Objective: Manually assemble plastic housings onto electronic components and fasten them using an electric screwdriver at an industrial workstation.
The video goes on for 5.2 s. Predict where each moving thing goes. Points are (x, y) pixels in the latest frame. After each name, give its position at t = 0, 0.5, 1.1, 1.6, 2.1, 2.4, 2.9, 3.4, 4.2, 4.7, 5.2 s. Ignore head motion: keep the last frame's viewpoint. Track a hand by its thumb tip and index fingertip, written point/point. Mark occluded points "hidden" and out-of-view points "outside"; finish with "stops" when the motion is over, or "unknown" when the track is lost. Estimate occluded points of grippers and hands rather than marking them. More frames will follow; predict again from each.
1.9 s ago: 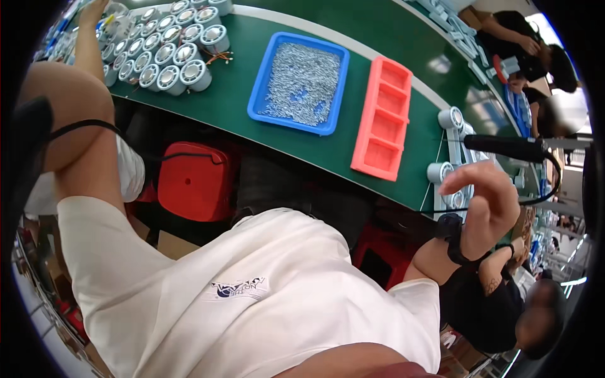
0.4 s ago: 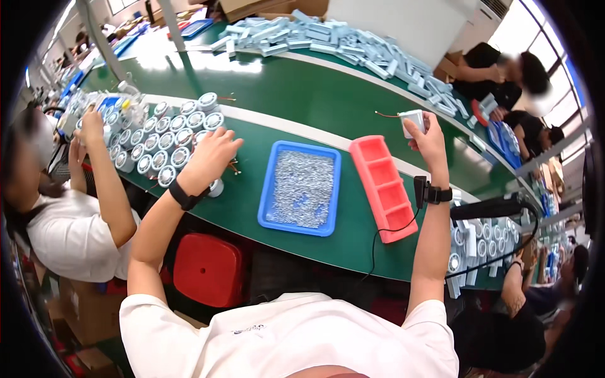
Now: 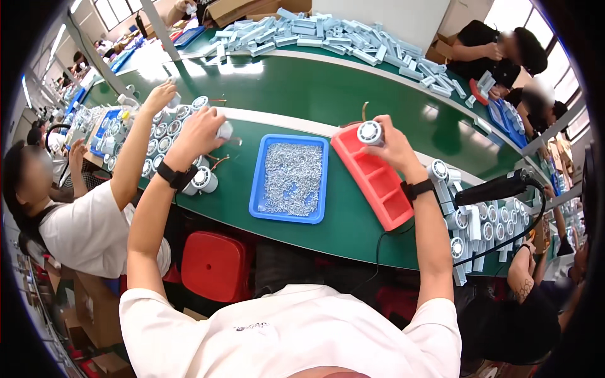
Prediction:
light blue wired fan head: (221, 130) (360, 142) (353, 148) (356, 151) (355, 156) stops
light blue wired fan head: (372, 133) (422, 156) (355, 173) (350, 177) (351, 179) (351, 179) (351, 179) (351, 179) (351, 179) (353, 181) (352, 185)
light blue wired fan head: (204, 180) (204, 180) (204, 180) (204, 180) (208, 172) (305, 214) (354, 213) (353, 209) (348, 210) stops
light blue wired fan head: hidden hidden hidden hidden hidden hidden hidden (215, 108) (243, 109) (344, 239) (345, 241)
left hand: (221, 133)/(225, 117) (360, 148)/(360, 130) (350, 159)/(356, 128) (349, 164)/(351, 148) (214, 184)/(223, 152) (311, 230)/(326, 176) (233, 102)/(225, 94) (215, 106)/(221, 95) (235, 117)/(246, 97) (336, 261)/(347, 231) (337, 267)/(342, 234)
right hand: (364, 150)/(377, 124) (397, 153)/(422, 148) (360, 189)/(363, 158) (357, 190)/(353, 162) (364, 191)/(366, 163) (347, 229)/(368, 184) (353, 232)/(364, 201) (360, 224)/(362, 199) (364, 203)/(369, 184) (362, 182)/(357, 168) (364, 188)/(359, 171)

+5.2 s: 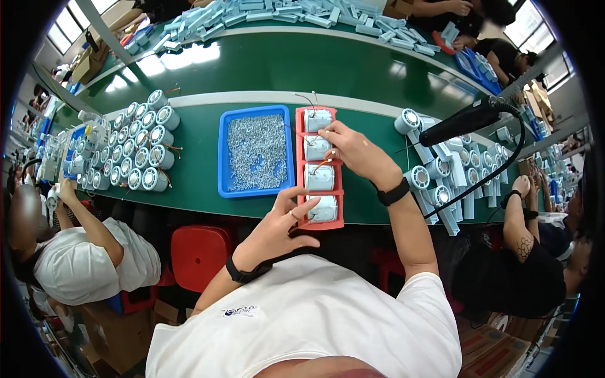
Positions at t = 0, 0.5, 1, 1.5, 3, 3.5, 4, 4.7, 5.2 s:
light blue handle housing: hidden (362, 29) (362, 29) (372, 31) (407, 47) (370, 20) (356, 109) (388, 128) (348, 74)
bunch of light blue housings: hidden hidden hidden hidden (419, 59) (388, 41) (373, 138) (356, 152) (356, 152)
left hand: (319, 237)/(317, 202) (273, 216)/(278, 202) (285, 223)/(283, 210) (284, 218)/(284, 209) (248, 229)/(249, 221) (273, 204)/(275, 197) (278, 179)/(279, 161) (313, 114)/(316, 104) (323, 111)/(327, 106)
right hand: (332, 150)/(323, 133) (370, 22)/(388, 18) (364, 36)/(370, 31) (370, 36)/(383, 34) (410, 59)/(405, 47) (375, 35)/(373, 26) (363, 122)/(362, 111) (385, 151)/(386, 139) (350, 95)/(351, 80)

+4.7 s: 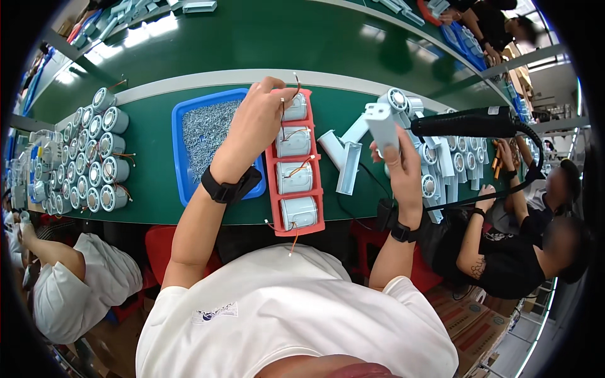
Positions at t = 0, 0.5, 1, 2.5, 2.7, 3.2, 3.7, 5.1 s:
light blue wired fan head: (294, 107) (294, 107) (294, 107) (300, 125) (303, 128) (298, 102) (287, 125) (289, 254)
light blue handle housing: (382, 130) (349, 71) (320, 72) (318, 112) (351, 91) (338, 94) (339, 80) (350, 123)
left hand: (286, 101)/(288, 88) (298, 98)/(303, 90) (296, 100)/(301, 91) (298, 139)/(301, 111) (297, 138)/(299, 107) (288, 116)/(297, 73) (287, 86)/(285, 56) (285, 236)/(297, 238)
right hand: (374, 150)/(374, 132) (336, 86)/(336, 64) (311, 92)/(316, 69) (316, 125)/(316, 110) (337, 111)/(331, 93) (320, 91)/(317, 88) (316, 100)/(320, 94) (347, 135)/(356, 125)

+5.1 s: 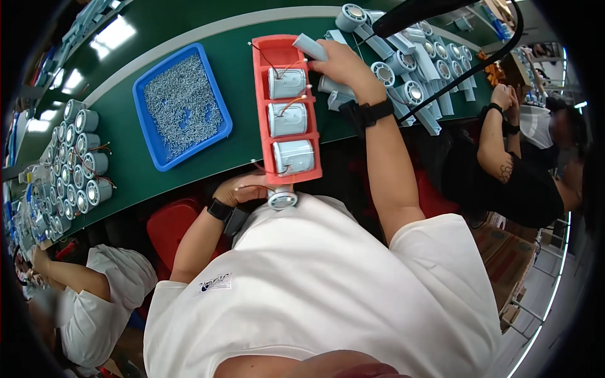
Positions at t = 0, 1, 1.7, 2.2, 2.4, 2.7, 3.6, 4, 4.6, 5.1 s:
light blue wired fan head: (282, 198) (244, 121) (255, 130) (224, 112) (212, 147) (179, 252) (263, 170) (240, 184) (234, 180) (251, 126)
light blue handle housing: (311, 48) (351, 128) (321, 98) (286, 98) (258, 141) (242, 262) (330, 130) (307, 124) (294, 121) (336, 107)
left hand: (272, 178)/(288, 180) (235, 143)/(206, 88) (274, 144)/(205, 78) (221, 126)/(185, 76) (210, 198)/(163, 114) (204, 277)/(120, 163) (255, 188)/(200, 99) (190, 213)/(224, 101) (181, 180)/(238, 114) (211, 146)/(226, 91)
right hand: (311, 60)/(319, 50) (317, 131)/(315, 85) (288, 128)/(264, 79) (239, 134)/(235, 104) (228, 190)/(210, 137) (215, 291)/(176, 176) (292, 179)/(258, 115) (281, 180)/(251, 125) (274, 177)/(238, 127) (274, 138)/(271, 64)

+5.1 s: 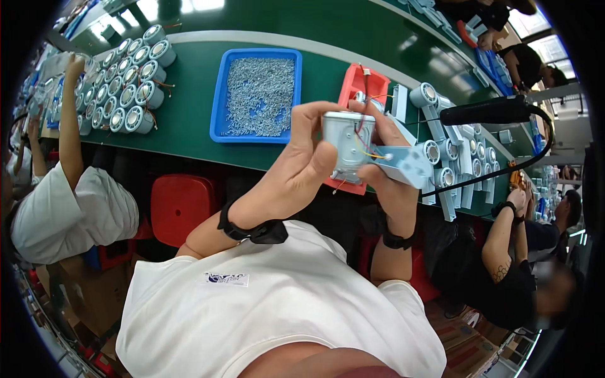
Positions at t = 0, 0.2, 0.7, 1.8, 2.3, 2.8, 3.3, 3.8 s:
light blue wired fan head: (347, 144) (360, 160) (371, 68) (345, 91) (350, 98) (350, 98) (342, 92) (349, 95)
light blue handle housing: (405, 163) (422, 155) (388, 105) (417, 116) (402, 78) (385, 78) (363, 85) (360, 83)
left hand: (319, 140)/(330, 107) (372, 166)/(367, 112) (374, 80)/(371, 58) (344, 95)/(348, 85) (355, 88)/(360, 87) (349, 88)/(354, 86) (338, 100)/(339, 77) (344, 101)/(342, 83)
right hand: (353, 163)/(370, 106) (387, 156)/(380, 116) (380, 112)/(386, 104) (405, 115)/(399, 108) (381, 89)/(393, 70) (368, 94)/(375, 73) (356, 99)/(356, 83) (362, 96)/(363, 83)

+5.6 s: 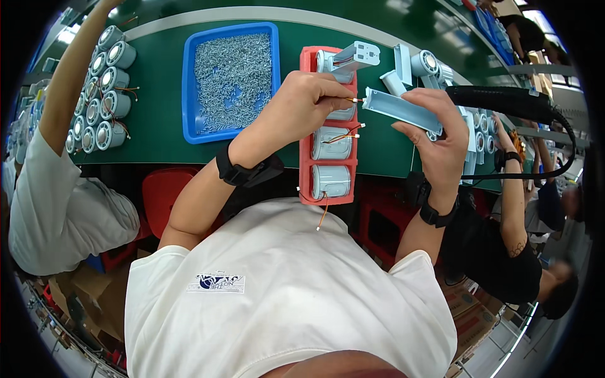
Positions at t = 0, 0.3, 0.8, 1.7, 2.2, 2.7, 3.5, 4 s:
light blue wired fan head: (340, 111) (340, 111) (340, 111) (336, 103) (338, 105) (337, 105) (327, 105) (327, 105)
light blue wired fan head: (331, 181) (331, 181) (331, 181) (331, 181) (331, 181) (331, 181) (331, 181) (341, 146)
light blue handle housing: (403, 112) (393, 109) (392, 104) (371, 98) (368, 96) (364, 95) (347, 95) (347, 95)
left hand: (341, 102)/(349, 93) (342, 104)/(349, 94) (341, 104)/(348, 95) (331, 119)/(332, 85) (332, 119)/(333, 87) (331, 120)/(332, 88) (309, 189)/(312, 146) (331, 169)/(348, 144)
right hand: (396, 123)/(410, 94) (391, 124)/(398, 94) (392, 116)/(394, 87) (359, 108)/(361, 89) (356, 109)/(356, 90) (355, 109)/(354, 89) (376, 116)/(388, 99) (391, 100)/(406, 83)

